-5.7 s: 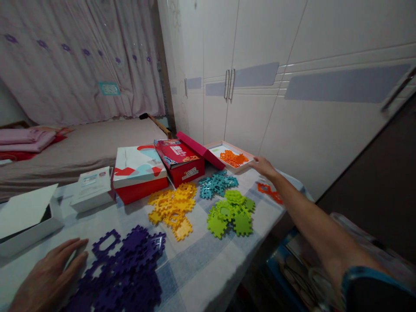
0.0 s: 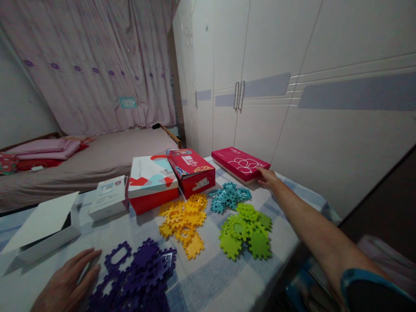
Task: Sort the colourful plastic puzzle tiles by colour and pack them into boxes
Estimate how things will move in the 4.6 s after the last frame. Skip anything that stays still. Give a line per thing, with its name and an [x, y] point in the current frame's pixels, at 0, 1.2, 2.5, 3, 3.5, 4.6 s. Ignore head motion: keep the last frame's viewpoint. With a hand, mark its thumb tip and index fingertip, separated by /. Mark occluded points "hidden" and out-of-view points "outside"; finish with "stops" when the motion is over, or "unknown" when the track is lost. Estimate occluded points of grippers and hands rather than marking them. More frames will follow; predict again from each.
magenta box lid: [240, 162] [241, 162] [257, 168] stops
shallow pale pink box: [246, 179] [246, 178] [255, 179] stops
crimson shoebox with hinged lid: [191, 171] [191, 171] [193, 169] [201, 170] [214, 167] [214, 169]
right hand: [256, 168]/[258, 170] [260, 164]/[269, 159] [207, 165]/[205, 164] [222, 164]/[219, 162] [240, 154]/[239, 155] [229, 209]/[223, 188]

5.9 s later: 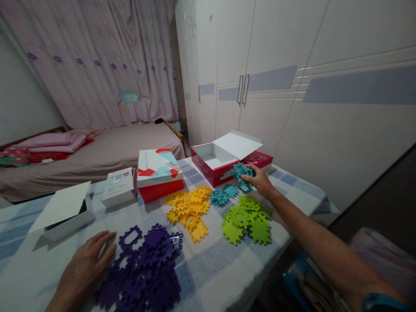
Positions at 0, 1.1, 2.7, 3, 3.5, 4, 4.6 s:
handful of teal puzzle tiles: [243, 175] [214, 165] hidden hidden hidden hidden hidden
handful of teal puzzle tiles: [224, 194] [220, 195] [213, 162] stops
teal puzzle tile: hidden [245, 187] [245, 187] [243, 190] [230, 191] [221, 200] [222, 204]
right hand: [241, 176]/[243, 168] [217, 198]/[224, 188] [229, 145]/[229, 145] [239, 182]/[240, 178] [227, 188]/[225, 188] [220, 202]/[217, 196] [221, 200]/[216, 199]

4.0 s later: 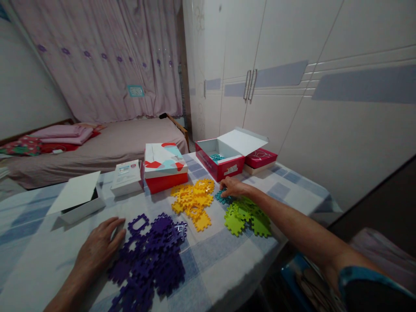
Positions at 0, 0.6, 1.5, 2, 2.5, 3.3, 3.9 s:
teal puzzle tile: [225, 194] [226, 198] [229, 175] hidden hidden hidden hidden
teal puzzle tile: [221, 198] [222, 199] [228, 178] hidden hidden hidden hidden
right hand: [223, 197]/[221, 191] [225, 194]/[220, 193] [220, 173]/[222, 170] [246, 143]/[257, 141] [251, 131]/[253, 134] [219, 161]/[220, 152] [217, 158]/[219, 152]

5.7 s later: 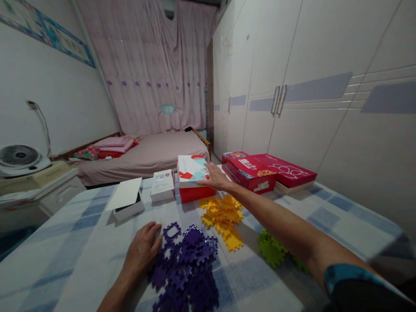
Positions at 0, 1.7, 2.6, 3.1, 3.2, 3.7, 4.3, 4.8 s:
white lid with red and teal pattern: [194, 170] hidden [250, 163] stops
bright red box with white interior: [197, 192] [197, 192] [191, 165] [393, 215] [395, 215] [396, 240] [363, 221] [353, 215]

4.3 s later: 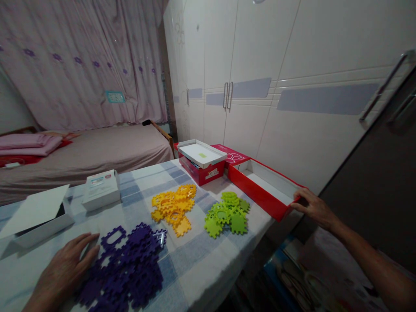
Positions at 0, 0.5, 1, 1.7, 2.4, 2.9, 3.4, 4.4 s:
handful of green puzzle tiles: [235, 217] [235, 217] [235, 217] [235, 217] [231, 213] [235, 196] [249, 167] [254, 173]
right hand: [290, 202]/[296, 202] [285, 196]/[288, 194] [288, 193]/[290, 191] [279, 198]/[285, 183] [226, 230]/[225, 199] [236, 199]/[235, 192] [251, 168]/[253, 170] [234, 209]/[231, 201]

